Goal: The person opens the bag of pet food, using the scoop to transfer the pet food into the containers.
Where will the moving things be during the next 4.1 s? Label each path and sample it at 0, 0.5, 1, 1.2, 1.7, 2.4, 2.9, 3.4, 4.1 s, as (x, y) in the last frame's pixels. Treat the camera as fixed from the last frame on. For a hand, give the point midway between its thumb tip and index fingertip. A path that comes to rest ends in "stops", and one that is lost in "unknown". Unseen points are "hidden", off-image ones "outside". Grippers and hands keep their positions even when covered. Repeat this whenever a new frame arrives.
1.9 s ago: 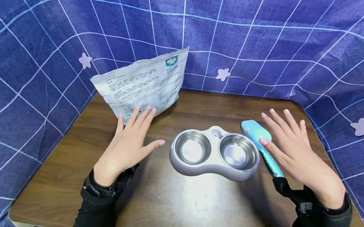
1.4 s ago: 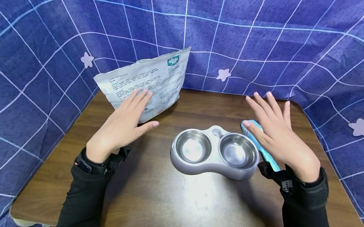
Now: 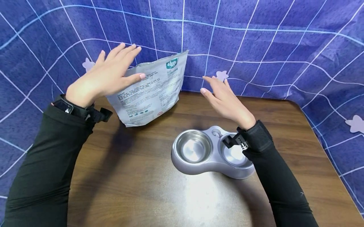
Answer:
left hand: (139, 60) (139, 52) (146, 61) (144, 64) (138, 63) (138, 62) (141, 67) (138, 63) (130, 52)
right hand: (198, 83) (180, 77) (167, 68) (159, 67) (149, 65) (147, 68) (147, 70) (151, 70) (163, 84)

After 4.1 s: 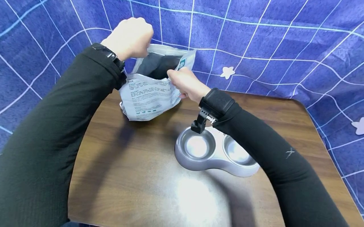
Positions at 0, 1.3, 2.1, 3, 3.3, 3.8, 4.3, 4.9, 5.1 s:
white and teal pet food bag: (156, 84) (159, 86) (160, 84) (161, 88) (163, 90) (163, 94) (164, 98) (165, 101) (165, 102)
left hand: (138, 44) (142, 44) (133, 89) (133, 96) (133, 100) (129, 104) (131, 110) (135, 115) (136, 116)
right hand: (172, 79) (183, 96) (196, 60) (194, 67) (196, 71) (199, 77) (201, 82) (203, 87) (204, 89)

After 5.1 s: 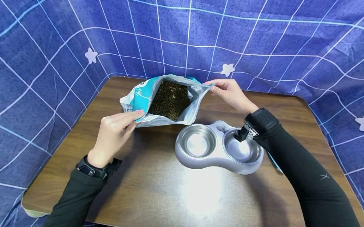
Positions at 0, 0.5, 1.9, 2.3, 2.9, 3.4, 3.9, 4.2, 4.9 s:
white and teal pet food bag: (163, 101) (166, 103) (169, 105) stops
light blue plastic scoop: (271, 157) (271, 157) (271, 157) (274, 136) (278, 137) (288, 124) (290, 119) (301, 126) hidden
left hand: (134, 115) (139, 121) stops
right hand: (203, 86) (205, 92) (273, 141) (266, 148) (267, 148) (275, 135) (279, 123) (280, 118) (258, 122)

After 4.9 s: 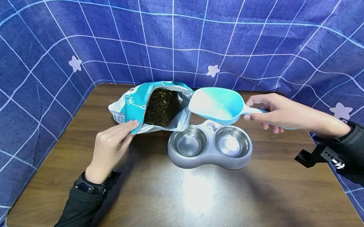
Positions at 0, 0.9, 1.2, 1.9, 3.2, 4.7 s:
light blue plastic scoop: (229, 108) (200, 109) (196, 109) (186, 112) (173, 109) (164, 111)
right hand: (241, 117) (211, 110) (206, 109) (194, 111) (176, 105) (170, 113)

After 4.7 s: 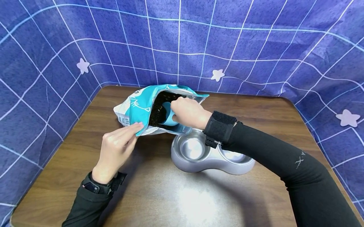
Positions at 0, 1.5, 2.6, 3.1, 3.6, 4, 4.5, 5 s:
light blue plastic scoop: (169, 113) (161, 114) (161, 113) (163, 112) (167, 113) (170, 115) (175, 115) (181, 112)
right hand: (175, 116) (166, 119) (167, 118) (171, 119) (176, 121) (181, 123) (188, 124) (196, 123)

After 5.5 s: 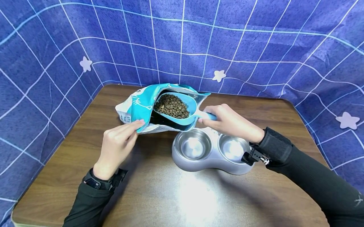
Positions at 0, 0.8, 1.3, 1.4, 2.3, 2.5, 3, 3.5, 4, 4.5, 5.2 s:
light blue plastic scoop: (185, 110) (190, 110) (195, 111) (196, 111) (212, 113) (217, 113) (230, 115) (237, 121) (248, 127) (259, 133) (263, 144)
right hand: (200, 121) (207, 123) (213, 124) (214, 124) (231, 127) (234, 128) (245, 130) (251, 135) (263, 141) (273, 147) (279, 156)

